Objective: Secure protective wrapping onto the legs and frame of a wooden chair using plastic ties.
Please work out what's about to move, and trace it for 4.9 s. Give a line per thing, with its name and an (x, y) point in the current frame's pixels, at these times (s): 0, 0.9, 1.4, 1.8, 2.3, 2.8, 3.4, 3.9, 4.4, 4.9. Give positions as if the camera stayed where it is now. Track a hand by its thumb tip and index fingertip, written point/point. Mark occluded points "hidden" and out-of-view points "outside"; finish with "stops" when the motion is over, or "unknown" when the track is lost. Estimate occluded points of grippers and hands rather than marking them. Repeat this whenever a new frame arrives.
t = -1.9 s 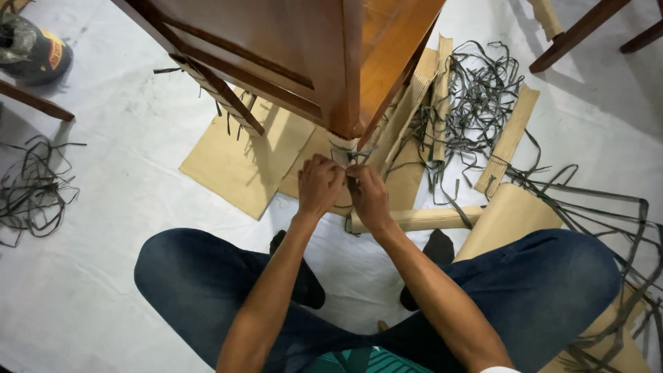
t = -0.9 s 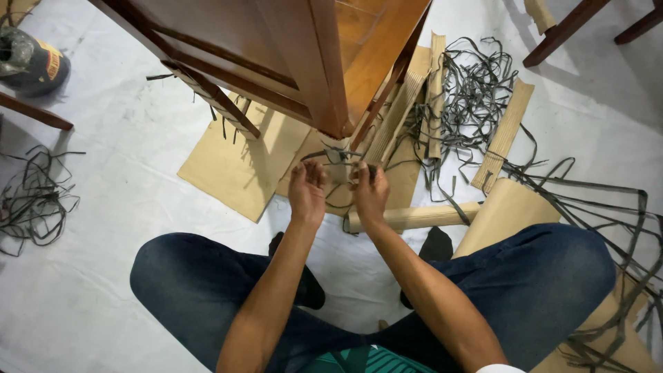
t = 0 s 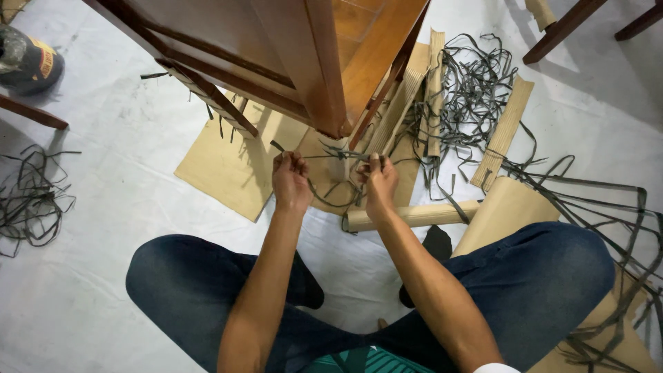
left hand: (284, 152)/(286, 155) (292, 155)/(280, 155) (330, 155)/(328, 153) (341, 162)/(336, 161) (342, 162)/(340, 159) (346, 164)/(341, 161) (344, 165)/(338, 163) (342, 166)/(339, 165) (338, 167)/(337, 167) (335, 164)/(337, 161)
right hand: (376, 154)/(367, 159) (353, 156)/(350, 162) (355, 155)/(355, 163) (357, 154)/(353, 165) (349, 167)/(347, 179) (351, 169)/(349, 166) (356, 161)/(356, 161) (350, 164)/(351, 163) (345, 168)/(342, 162) (346, 163)/(343, 160)

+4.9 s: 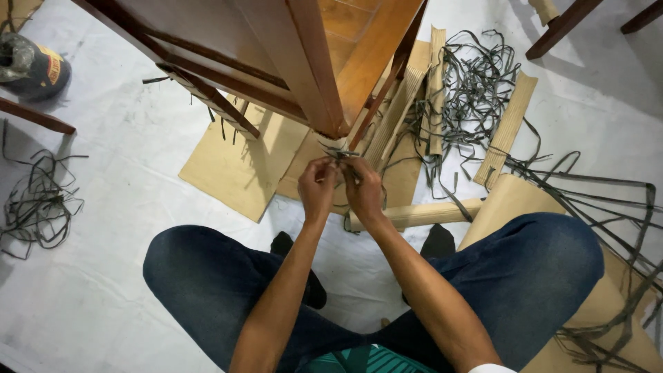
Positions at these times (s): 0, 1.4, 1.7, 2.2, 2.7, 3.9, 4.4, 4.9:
black plastic tie: hidden (346, 220) (346, 220) (346, 220) (362, 197) (377, 177) (355, 134) (354, 134)
left hand: (332, 166)/(334, 163) (327, 170)/(328, 164) (321, 167)/(321, 163) (324, 168)/(322, 160) (322, 176)/(320, 166) (321, 173)/(320, 166) (317, 134)/(319, 124) (316, 125)/(324, 132)
right hand: (342, 165)/(340, 163) (364, 154)/(354, 160) (365, 154)/(357, 158) (367, 151)/(361, 157) (382, 188)/(382, 188) (392, 172)/(397, 165) (347, 131)/(348, 133) (342, 133)/(352, 131)

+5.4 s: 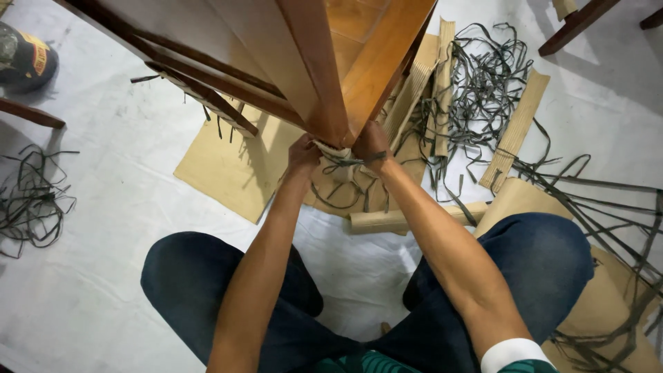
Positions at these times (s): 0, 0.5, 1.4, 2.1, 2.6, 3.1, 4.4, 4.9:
black plastic tie: (316, 151) (328, 156) (340, 194) (339, 196) (337, 193) (330, 197) (333, 185) (337, 185)
left hand: (316, 144)/(322, 137) (308, 147)/(308, 143) (322, 187)/(323, 187) (328, 195)/(328, 196) (339, 205)/(338, 204) (341, 208)/(341, 211) (336, 189)/(331, 188) (335, 181)/(335, 185)
right hand: (348, 138)/(350, 137) (357, 156)/(356, 157) (358, 191)/(349, 183) (352, 191)/(347, 191) (346, 188)/(344, 187) (339, 190)/(335, 189) (338, 191)/(335, 191) (336, 192)/(337, 197)

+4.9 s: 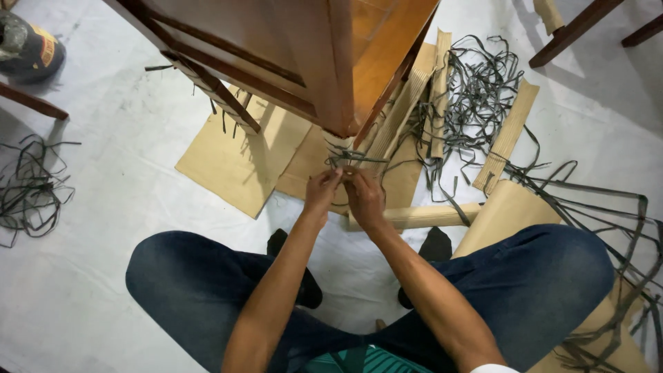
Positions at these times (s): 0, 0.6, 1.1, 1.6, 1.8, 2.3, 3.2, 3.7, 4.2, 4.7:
left hand: (341, 170)/(340, 175) (326, 167)/(325, 168) (313, 158)/(318, 161) (312, 162)/(316, 164) (313, 163)/(315, 165) (341, 169)/(337, 170) (342, 166)/(342, 169) (344, 165)/(342, 168) (345, 169)/(341, 168) (349, 170)/(345, 167)
right hand: (344, 175)/(345, 179) (369, 163)/(361, 166) (373, 161)/(366, 164) (376, 165)/(377, 158) (359, 169)/(363, 160) (362, 166)/(357, 172) (351, 173)/(349, 179) (352, 170)/(352, 177) (355, 167)/(349, 172) (355, 165)/(350, 173)

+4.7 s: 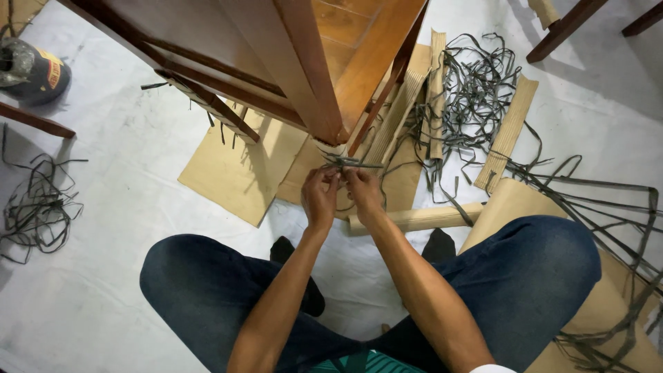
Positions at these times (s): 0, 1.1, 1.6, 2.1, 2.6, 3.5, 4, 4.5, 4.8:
black plastic tie: (341, 209) (341, 209) (341, 209) (341, 209) (332, 193) (355, 179) (338, 173) (340, 174) (333, 178)
left hand: (340, 175)/(336, 172) (331, 173)/(329, 172) (327, 173)/(325, 169) (324, 180)/(321, 175) (312, 197)/(311, 190) (288, 130)/(275, 129) (309, 157)/(309, 140) (316, 161)/(316, 160) (318, 174)/(319, 173)
right hand: (347, 169)/(342, 178) (353, 169)/(349, 175) (356, 166)/(353, 175) (382, 199)/(380, 200) (348, 202)/(348, 195) (387, 177)/(383, 179) (343, 150)/(341, 150) (349, 157)/(348, 157) (355, 177)/(354, 176)

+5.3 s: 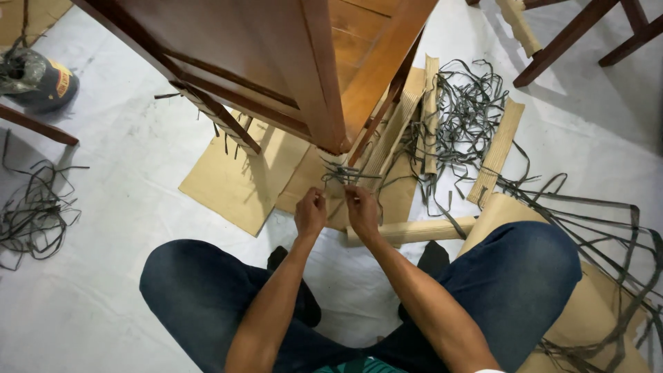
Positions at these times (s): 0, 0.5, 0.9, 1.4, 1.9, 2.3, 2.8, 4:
black plastic tie: (337, 206) (332, 201) (334, 196) (336, 194) (336, 191) (335, 191) (338, 189) (341, 182)
left hand: (321, 197)/(322, 195) (323, 206)/(326, 202) (335, 211)/(336, 208) (341, 211)/(339, 211) (330, 195)/(333, 192) (335, 198)/(331, 199) (337, 197)/(337, 200) (316, 187)/(315, 187)
right hand: (351, 195)/(344, 189) (342, 197)/(340, 198) (344, 195)/(343, 192) (339, 202)/(334, 197) (338, 200)/(335, 198) (341, 200)/(339, 196) (343, 195)/(343, 198) (371, 183)/(367, 187)

